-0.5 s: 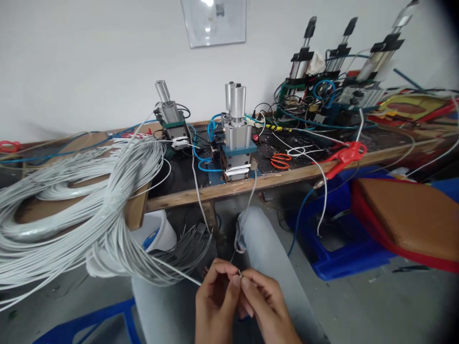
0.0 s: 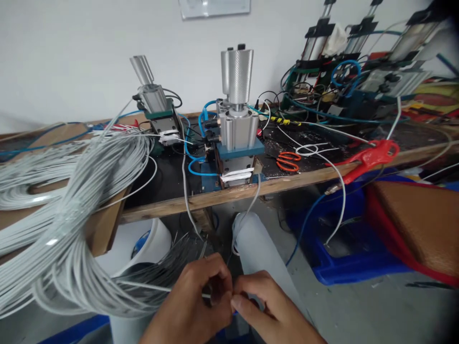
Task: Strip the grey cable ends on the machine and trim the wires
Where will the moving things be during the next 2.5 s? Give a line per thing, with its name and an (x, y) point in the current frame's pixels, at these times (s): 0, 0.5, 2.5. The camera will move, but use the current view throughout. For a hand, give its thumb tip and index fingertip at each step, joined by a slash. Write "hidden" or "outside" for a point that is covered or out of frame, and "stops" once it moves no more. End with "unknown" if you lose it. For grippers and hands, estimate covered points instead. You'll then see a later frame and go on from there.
grey cable: (164, 290) (177, 279) (203, 217)
left hand: (221, 297)/(225, 300) (232, 253)/(232, 266) (237, 293)/(240, 295)
right hand: (228, 297)/(230, 312) (239, 252)/(232, 275) (239, 186)/(233, 183)

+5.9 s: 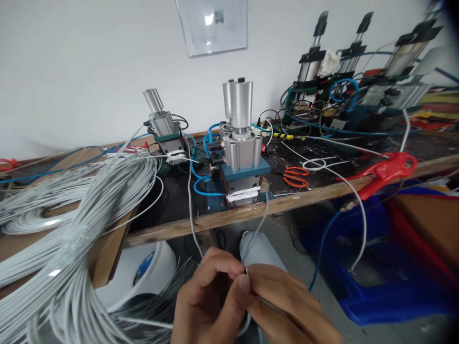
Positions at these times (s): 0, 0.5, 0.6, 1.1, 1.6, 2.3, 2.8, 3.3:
grey cable: hidden hidden hidden (164, 335) (180, 319) (188, 314) (186, 319) (187, 320)
orange-handled scissors: (294, 177) (294, 177) (294, 177) (298, 179) (295, 316) (282, 321) (282, 315) (282, 313)

